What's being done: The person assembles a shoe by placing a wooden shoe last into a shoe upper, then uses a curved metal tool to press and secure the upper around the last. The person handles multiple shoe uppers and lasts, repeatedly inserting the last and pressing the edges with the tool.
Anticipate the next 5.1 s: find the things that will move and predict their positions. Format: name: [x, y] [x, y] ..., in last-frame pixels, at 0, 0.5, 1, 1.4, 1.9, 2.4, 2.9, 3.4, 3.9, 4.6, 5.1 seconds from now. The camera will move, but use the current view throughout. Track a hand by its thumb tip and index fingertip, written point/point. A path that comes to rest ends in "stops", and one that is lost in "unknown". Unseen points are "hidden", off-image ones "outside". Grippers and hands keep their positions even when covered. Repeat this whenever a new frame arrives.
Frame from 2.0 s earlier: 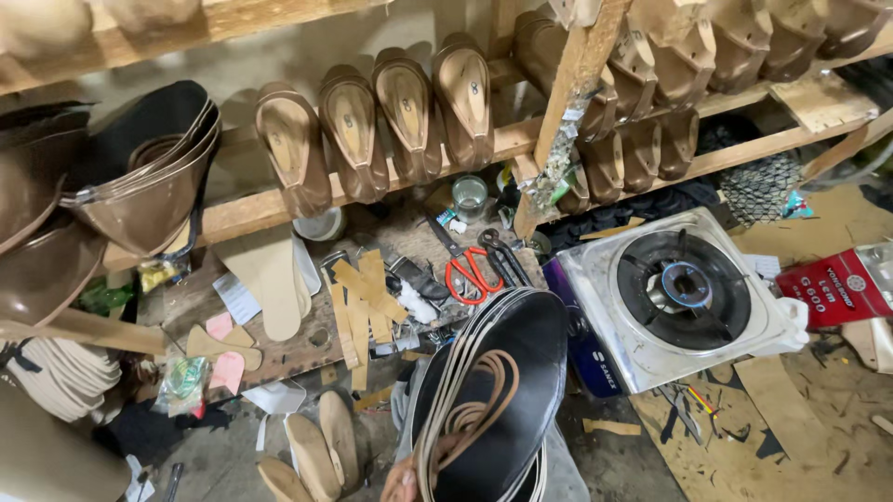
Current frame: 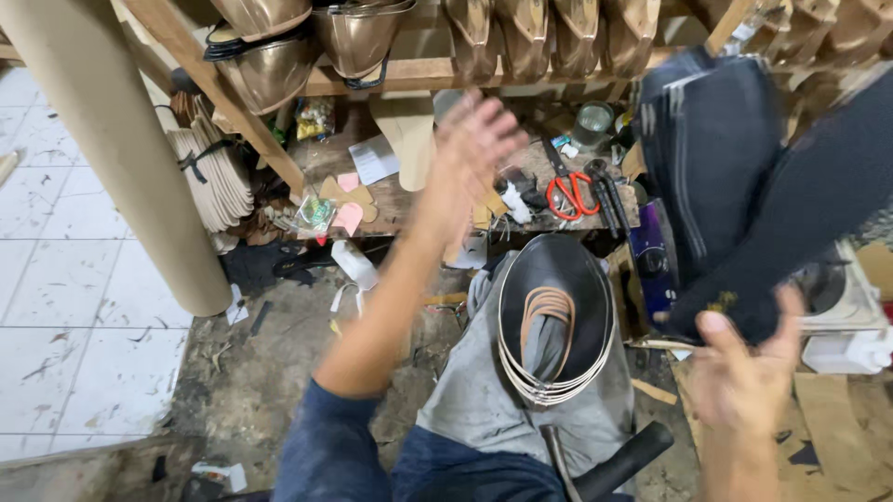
stack of black insoles with yellow logo: hidden [520, 256] [521, 262] [514, 257] [515, 253] [460, 262] [459, 271] [504, 273] [480, 270] [531, 293] [438, 274]
stack of tan-backed insoles with black edges: hidden hidden hidden hidden hidden [594, 262] [565, 319] [536, 344] stops
left hand: [466, 141]/[468, 105] [529, 300]/[512, 263] [532, 308]/[515, 267] [538, 312]/[516, 266] [541, 323]/[522, 266] [482, 304]/[471, 273] [466, 311]/[466, 281] [517, 326]/[507, 285] [516, 326]/[500, 288] [530, 354]/[514, 300] [446, 309]/[460, 281]

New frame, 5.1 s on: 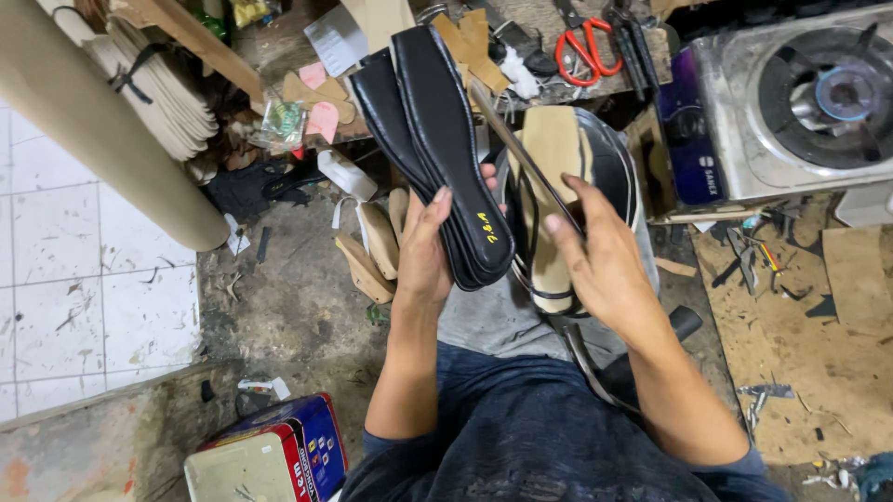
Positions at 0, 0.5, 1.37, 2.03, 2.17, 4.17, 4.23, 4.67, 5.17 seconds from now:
stack of black insoles with yellow logo: [435, 156] [468, 162] [449, 166] [463, 169] [461, 153] hidden hidden hidden hidden
left hand: [449, 193]/[461, 161] [501, 209]/[493, 179] [472, 196]/[475, 171] [401, 134]/[429, 54] [403, 111]/[437, 58] [467, 194]/[456, 169] stops
right hand: [554, 224]/[573, 174] [547, 240]/[589, 170] [564, 247]/[573, 205] [540, 236]/[533, 202] [546, 232]/[533, 196] unknown

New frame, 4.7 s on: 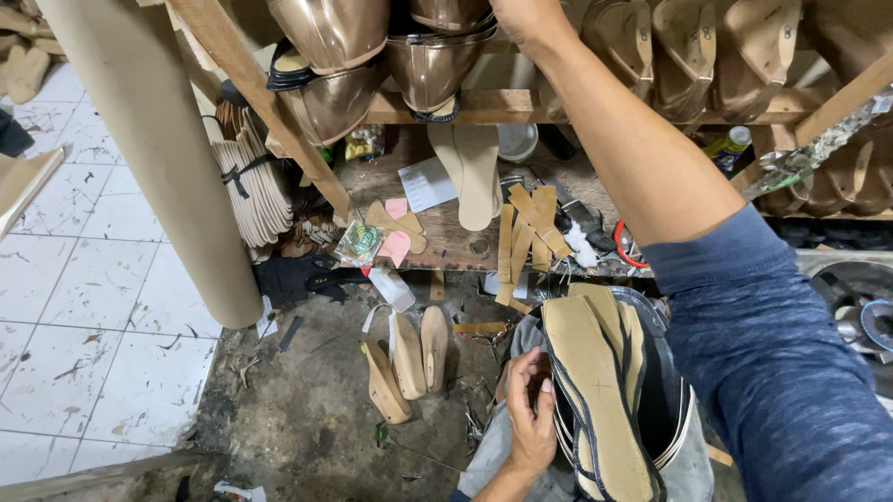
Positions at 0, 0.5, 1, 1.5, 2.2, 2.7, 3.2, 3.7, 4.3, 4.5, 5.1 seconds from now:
nested stack of shoe uppers with black lining: [639, 390] [639, 390] [639, 390] [639, 390] [639, 390] [639, 390] [639, 390] [668, 462] [737, 447] outside outside
stack of tan-backed insoles with black edges: [597, 393] [597, 393] [597, 393] [645, 447] [654, 429] [863, 384] [874, 354] outside stops
left hand: [548, 381]/[538, 352] [546, 382]/[538, 354] [556, 396]/[547, 370] [593, 452]/[561, 392] [669, 470]/[656, 393] [664, 442]/[607, 337] [581, 449]/[567, 393] [619, 491]/[598, 426] outside/[661, 425] [664, 492]/[649, 419] [635, 463]/[638, 428]

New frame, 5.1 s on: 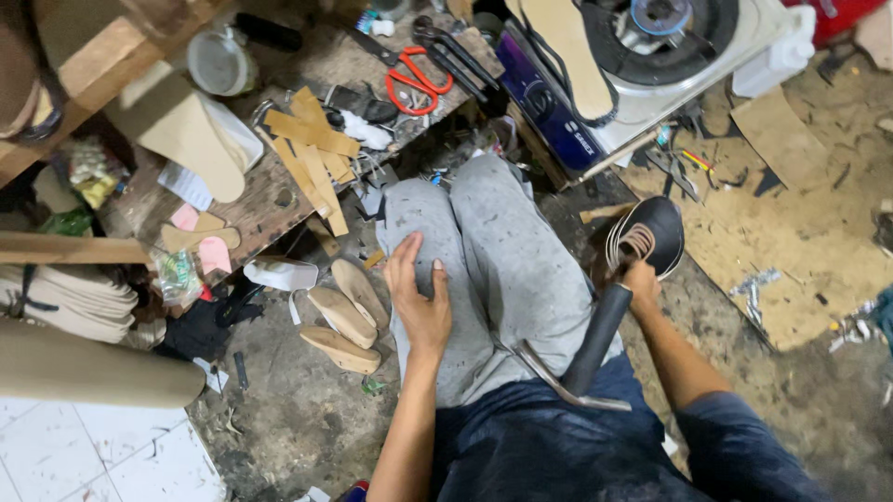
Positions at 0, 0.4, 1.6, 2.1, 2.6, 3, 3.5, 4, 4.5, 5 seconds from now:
nested stack of shoe uppers with black lining: [646, 240] [614, 246] [622, 290] stops
single black insole with tan underside: hidden hidden hidden hidden hidden hidden hidden [576, 12] [589, 5] [419, 193]
wooden shoe last: hidden hidden hidden hidden outside [432, 225] [473, 272] [474, 269] [477, 266] [462, 278]
right hand: [614, 269]/[616, 254] [612, 214]/[611, 205] [466, 244]/[460, 238] [468, 248]/[463, 242] [478, 227]/[465, 204] [479, 268]/[440, 167] [506, 218]/[496, 195] [598, 78]/[607, 33] [610, 78]/[621, 28] [509, 242]/[490, 173]

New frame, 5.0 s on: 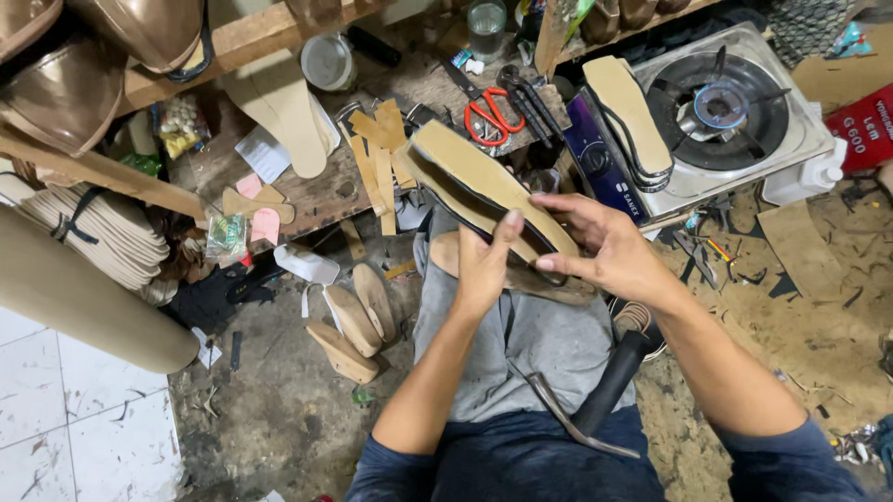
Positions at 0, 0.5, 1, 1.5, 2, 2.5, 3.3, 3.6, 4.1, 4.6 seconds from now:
single black insole with tan underside: [481, 202] [433, 237] [401, 266] [429, 195] hidden hidden hidden hidden [407, 142] [403, 143]
wooden shoe last: [509, 272] [509, 272] [487, 261] [467, 277] [452, 264] [435, 216] [433, 211] [433, 212] [442, 228] [440, 231]
left hand: [511, 213]/[494, 187] [406, 231]/[437, 212] [346, 259]/[398, 219] [413, 246]/[465, 214] [427, 209]/[469, 192] [378, 163]/[455, 144] [375, 161]/[453, 140] [387, 169]/[459, 147] [379, 190]/[454, 146] [379, 202]/[456, 145]
right hand: [550, 258]/[546, 198] [621, 148]/[648, 117] [516, 297]/[505, 238] [493, 316]/[502, 246] [512, 290]/[506, 234] [508, 287]/[511, 238] [509, 286]/[510, 242] [526, 286]/[508, 252] [531, 313]/[514, 264] [532, 318]/[512, 265]

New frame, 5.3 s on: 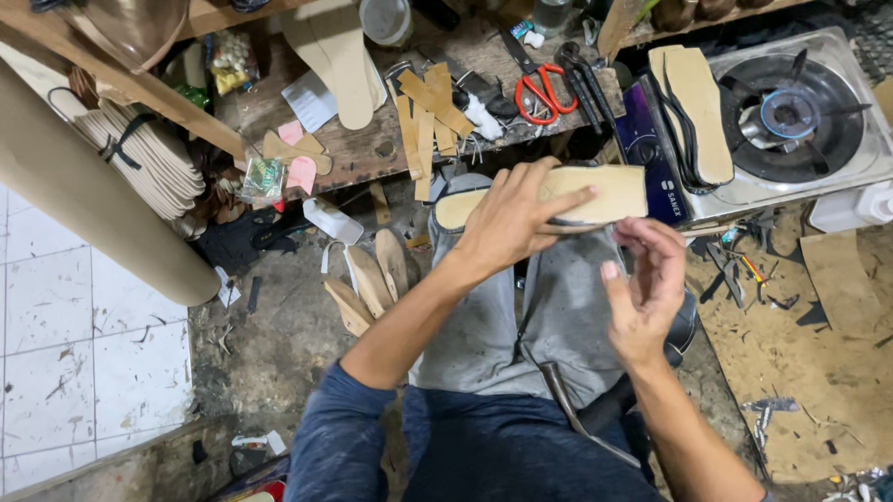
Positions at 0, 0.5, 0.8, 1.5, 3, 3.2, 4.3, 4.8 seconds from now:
single black insole with tan underside: [544, 199] [530, 206] [513, 208] [492, 189] [521, 212] [523, 212] [515, 211] [516, 209]
wooden shoe last: [558, 227] [527, 227] [518, 221] [499, 210] hidden hidden hidden hidden
curved metal hammer with black handle: [608, 407] [608, 407] [608, 407] [608, 407] [608, 407] [608, 407] [572, 236] [566, 238]
left hand: [553, 239]/[590, 187] [516, 179]/[536, 143] [497, 212]/[502, 208] [481, 201]/[479, 187] [498, 221]/[502, 210] [502, 219]/[503, 210] [501, 217]/[501, 207] [521, 216]/[487, 174]
right hand: [602, 261]/[628, 225] [560, 252]/[521, 210] [542, 250]/[509, 214] [513, 53]/[508, 52] [510, 221]/[519, 209] [517, 230]/[524, 212] [557, 263]/[573, 225] [551, 266]/[564, 240]

